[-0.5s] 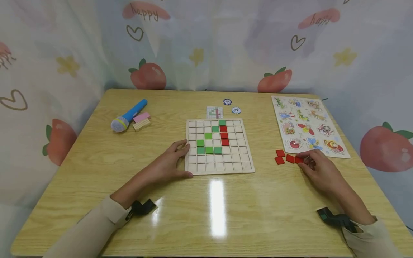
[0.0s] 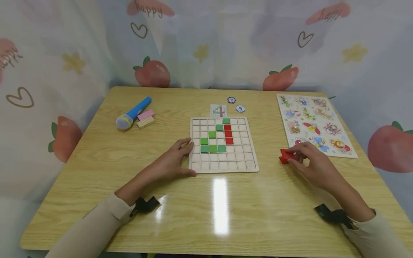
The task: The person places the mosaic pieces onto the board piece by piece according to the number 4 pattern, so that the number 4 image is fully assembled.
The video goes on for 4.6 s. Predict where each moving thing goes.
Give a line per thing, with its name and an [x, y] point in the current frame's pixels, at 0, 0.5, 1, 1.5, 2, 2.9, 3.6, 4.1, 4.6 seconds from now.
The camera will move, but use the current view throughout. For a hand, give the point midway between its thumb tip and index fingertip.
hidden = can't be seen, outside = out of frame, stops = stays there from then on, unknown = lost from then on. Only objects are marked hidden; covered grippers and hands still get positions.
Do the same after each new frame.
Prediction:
red square mosaic tile: [289, 155] [240, 148] [230, 149] stops
red square mosaic tile: [284, 152] [284, 152] [284, 152] [284, 152] [284, 152] [285, 153] [256, 153] [231, 156] [231, 156]
right hand: [290, 159] [242, 152] [231, 152] [233, 153] [248, 144] [287, 153] [258, 156] [233, 161] [240, 159]

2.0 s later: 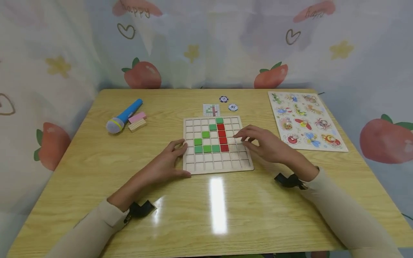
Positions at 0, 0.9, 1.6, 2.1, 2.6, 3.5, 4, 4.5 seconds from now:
red square mosaic tile: [278, 149] [278, 149] [250, 151] [226, 156] stops
red square mosaic tile: [288, 154] [288, 154] [288, 154] [288, 154] [288, 154] [288, 155] [284, 155] [229, 164]
right hand: [242, 142] [280, 150] [252, 154] [227, 160] [234, 158] [292, 158] [285, 159] [231, 168]

